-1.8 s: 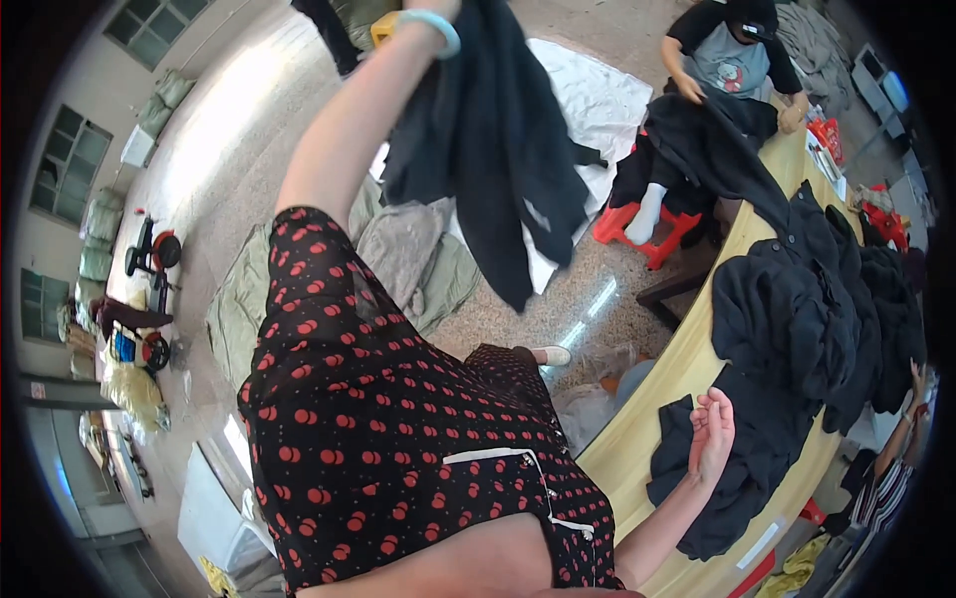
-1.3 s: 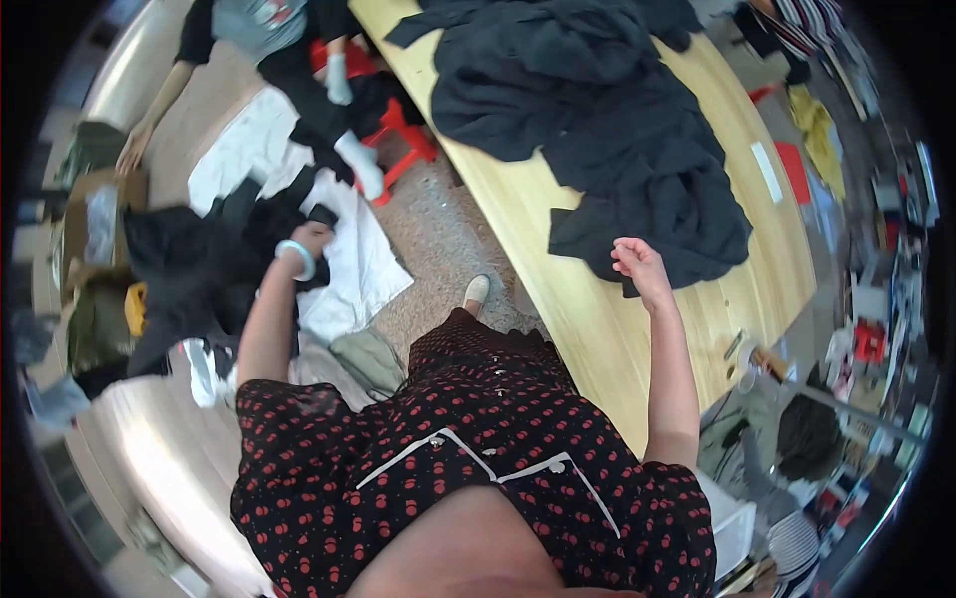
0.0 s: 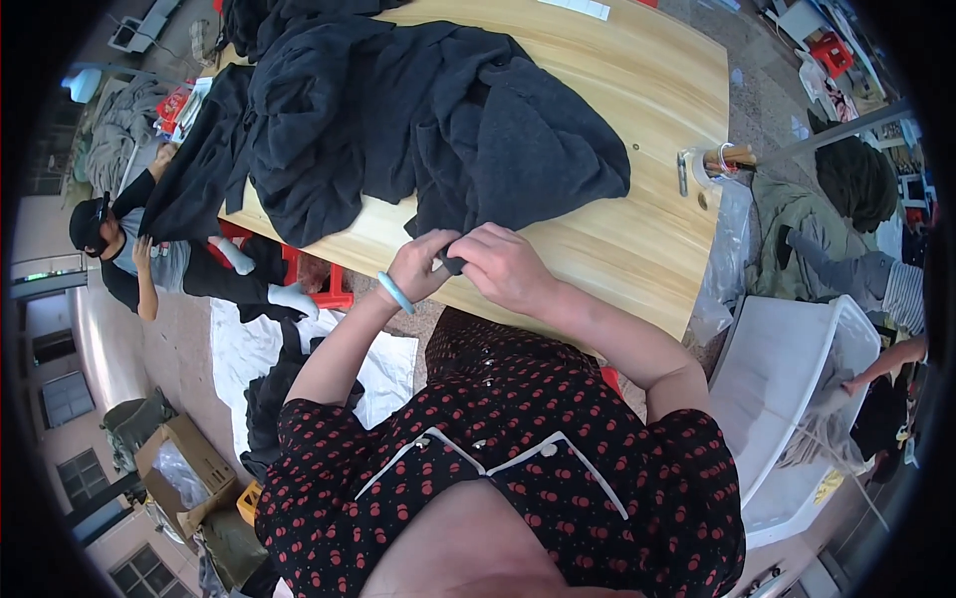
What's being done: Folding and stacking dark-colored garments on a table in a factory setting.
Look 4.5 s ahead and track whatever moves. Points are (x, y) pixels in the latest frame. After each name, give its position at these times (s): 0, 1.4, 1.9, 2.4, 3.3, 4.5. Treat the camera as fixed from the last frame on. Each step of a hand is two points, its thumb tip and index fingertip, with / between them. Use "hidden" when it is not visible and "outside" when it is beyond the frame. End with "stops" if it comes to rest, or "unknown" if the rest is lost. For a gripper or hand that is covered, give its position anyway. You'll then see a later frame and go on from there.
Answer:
dark charcoal buttoned cardigan: (515, 149) (453, 148) (563, 151) (487, 161) (489, 187) (565, 202)
left hand: (447, 258)/(454, 243) outside unknown
right hand: (469, 264)/(460, 256) (537, 132)/(537, 107) (705, 115)/(706, 100) (666, 108)/(662, 81) (533, 254)/(536, 240) (580, 309)/(580, 306)

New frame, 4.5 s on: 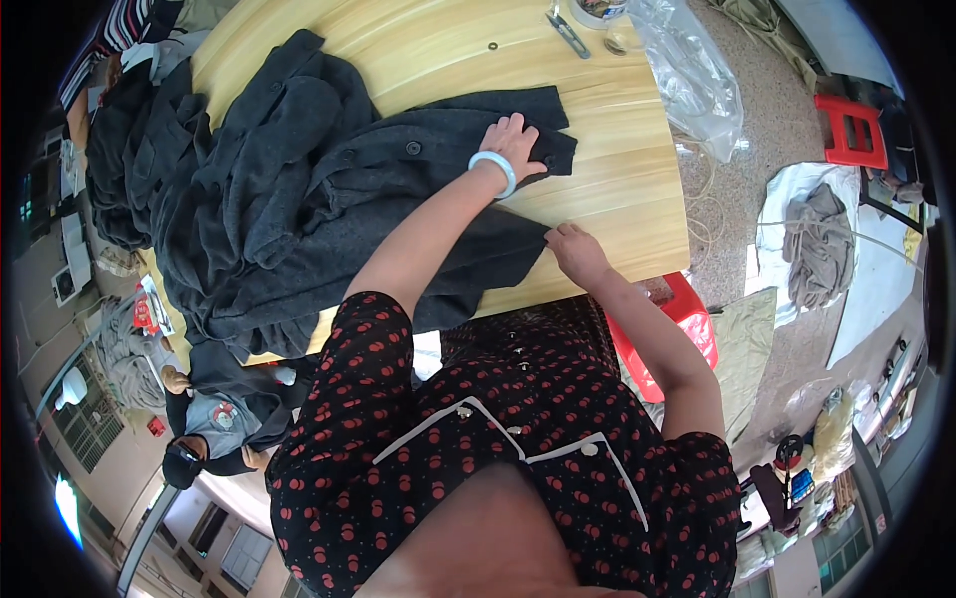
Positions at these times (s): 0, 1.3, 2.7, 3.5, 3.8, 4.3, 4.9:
dark charcoal buttoned cardigan: (441, 187) (432, 216) (425, 214) (409, 235) (396, 252) (382, 280) (449, 228)
left hand: (537, 163)/(532, 139) (525, 162)/(516, 154) (550, 173)/(544, 162) (514, 208)/(496, 187) (525, 239)/(491, 207) (557, 272)/(533, 242) (370, 245)/(350, 204)
right hand: (554, 246)/(553, 243) (603, 183)/(593, 171) (591, 171)/(578, 155) (587, 172)/(563, 157) (610, 196)/(578, 170) (607, 218)/(567, 185) (683, 198)/(632, 150)

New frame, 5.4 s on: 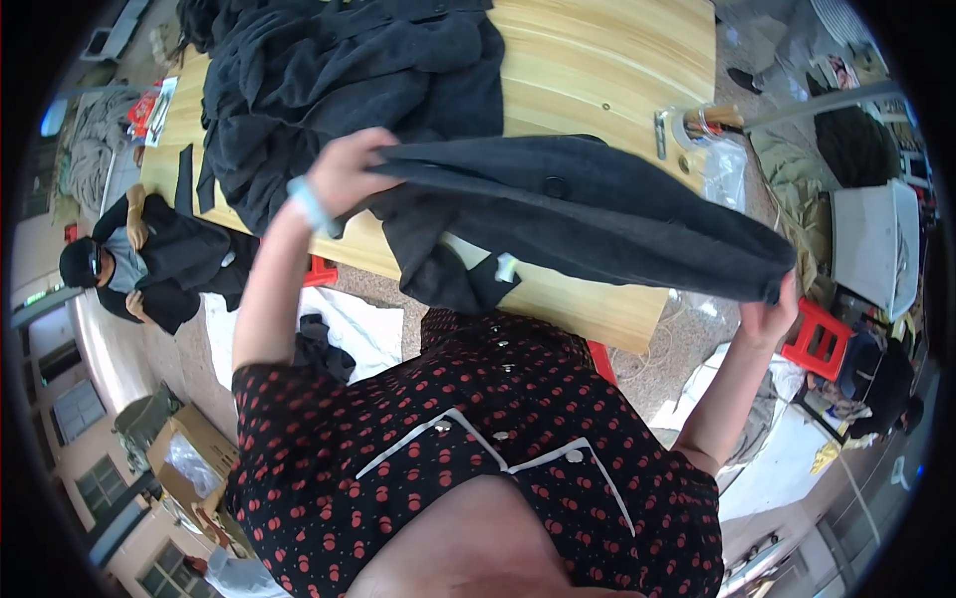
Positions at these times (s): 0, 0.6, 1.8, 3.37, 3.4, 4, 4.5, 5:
dark charcoal buttoned cardigan: (568, 209) (523, 227) (520, 236) (523, 237) (522, 236) (535, 231) stops
left hand: (392, 184)/(395, 158) (455, 183)/(444, 163) (566, 210)/(554, 206) (536, 213)/(525, 195) (527, 208)/(516, 194) (493, 220)/(478, 206) (494, 213)/(483, 209) (495, 212)/(484, 210)
right hand: (788, 275)/(771, 239) (632, 223)/(639, 215) (573, 224)/(576, 217) (570, 220)/(573, 218) (563, 221)/(567, 218) (507, 236)/(508, 231) (507, 232)/(506, 228) (505, 228)/(508, 221)

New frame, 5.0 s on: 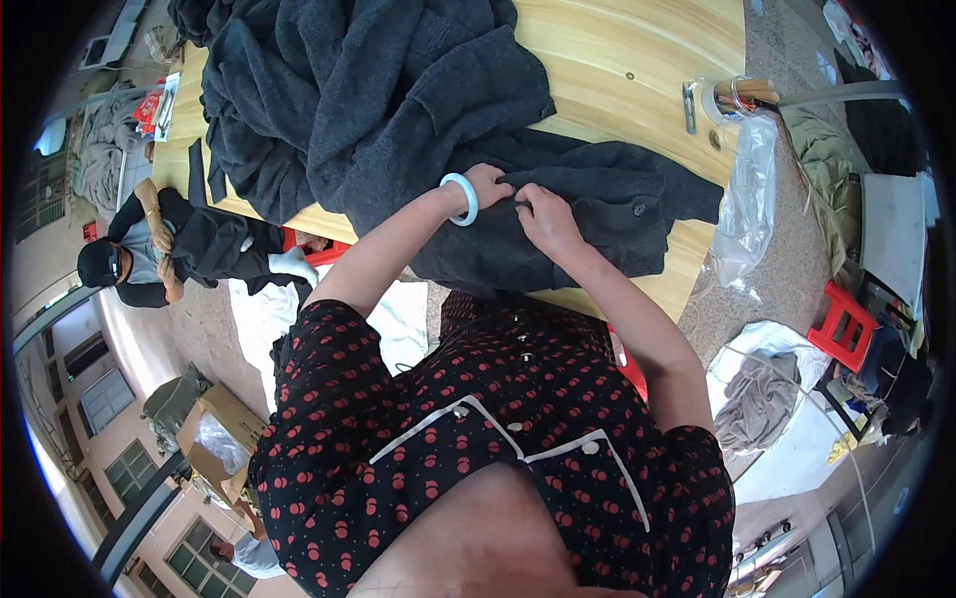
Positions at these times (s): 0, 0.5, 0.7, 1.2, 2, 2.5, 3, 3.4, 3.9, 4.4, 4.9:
left hand: (512, 189)/(502, 186) (511, 207)/(500, 195) (510, 206)/(502, 193) (505, 202)/(500, 194) (483, 197)/(487, 193) (495, 199)/(487, 193) (505, 199)/(495, 197) (504, 191)/(497, 194) (505, 214)/(491, 205) (508, 213)/(500, 202) (503, 213)/(502, 210)
right hand: (523, 207)/(526, 199) (525, 206)/(530, 202) (524, 206)/(531, 205) (531, 206)/(532, 206) (612, 220)/(608, 211) (515, 213)/(518, 199) (519, 218)/(516, 212) (515, 209)/(515, 199) (513, 208)/(515, 200) (519, 213)/(520, 201) (526, 219)/(520, 209)

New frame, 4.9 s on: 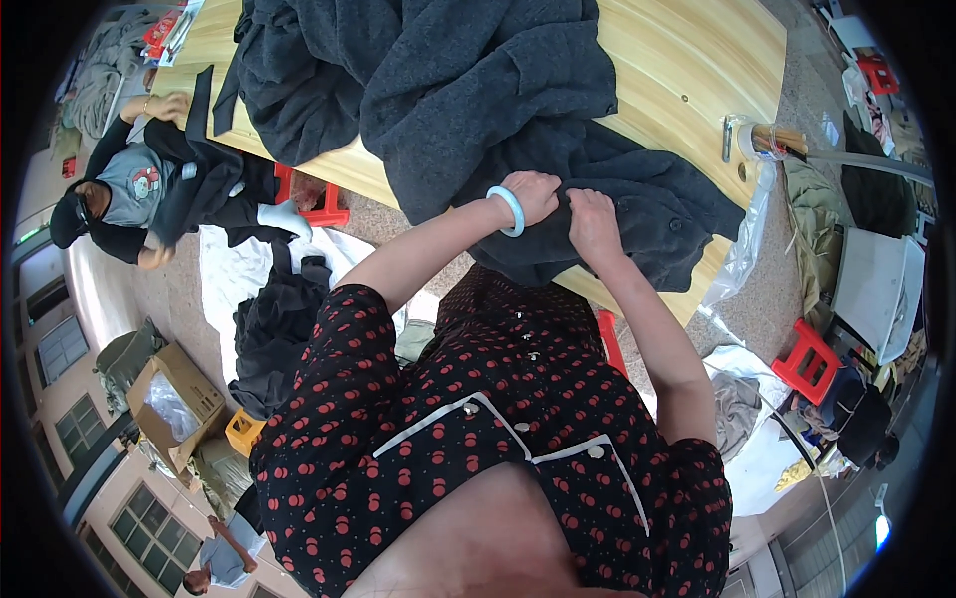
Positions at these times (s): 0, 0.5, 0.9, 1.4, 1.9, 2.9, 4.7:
dark charcoal buttoned cardigan: (595, 206) (581, 206) (572, 235) (512, 285) (244, 491) (253, 408) hidden
dark charcoal buttoned cardigan: (490, 87) (490, 87) (490, 87) (490, 87) (469, 82) (481, 88) (742, 27)
left hand: (550, 196)/(547, 193) (521, 210)/(511, 200) (537, 193)/(525, 173) (484, 295)/(481, 266) (193, 499)/(194, 484) (377, 89)/(361, 70) unknown
right hand: (574, 206)/(570, 195) (538, 178)/(563, 126) (552, 254)/(555, 235) (483, 133)/(459, 121) (482, 135)/(465, 124) (642, 38)/(614, 6) unknown

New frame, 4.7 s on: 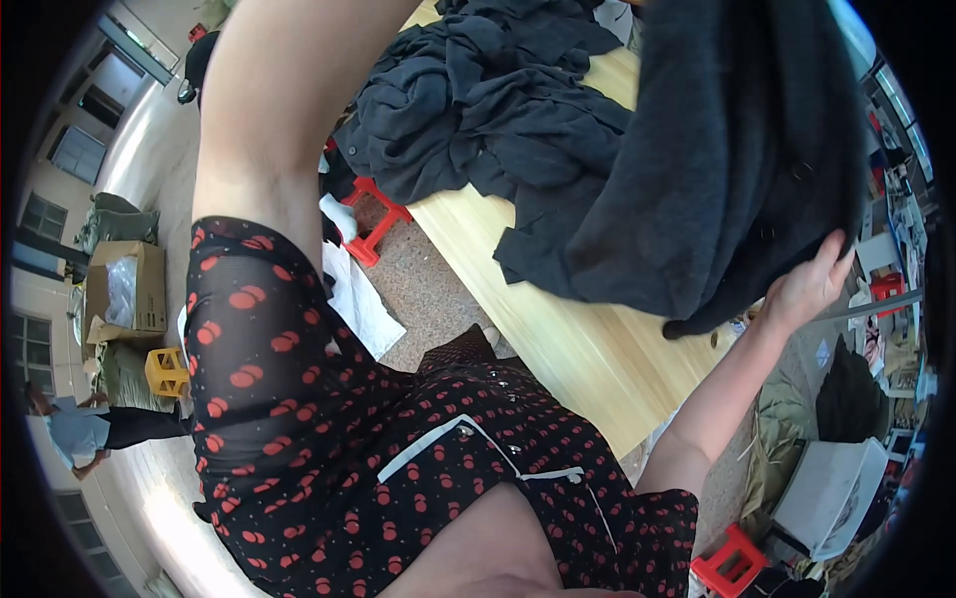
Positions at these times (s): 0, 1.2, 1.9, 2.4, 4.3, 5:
dark charcoal buttoned cardigan: (717, 179) (533, 206) (582, 230) (579, 233) (562, 239) (586, 252)
right hand: (839, 232)/(842, 211) (537, 337)/(545, 329) (533, 321)/(542, 322) (582, 325)/(579, 313) (584, 377)/(588, 363) (628, 361)/(632, 358)

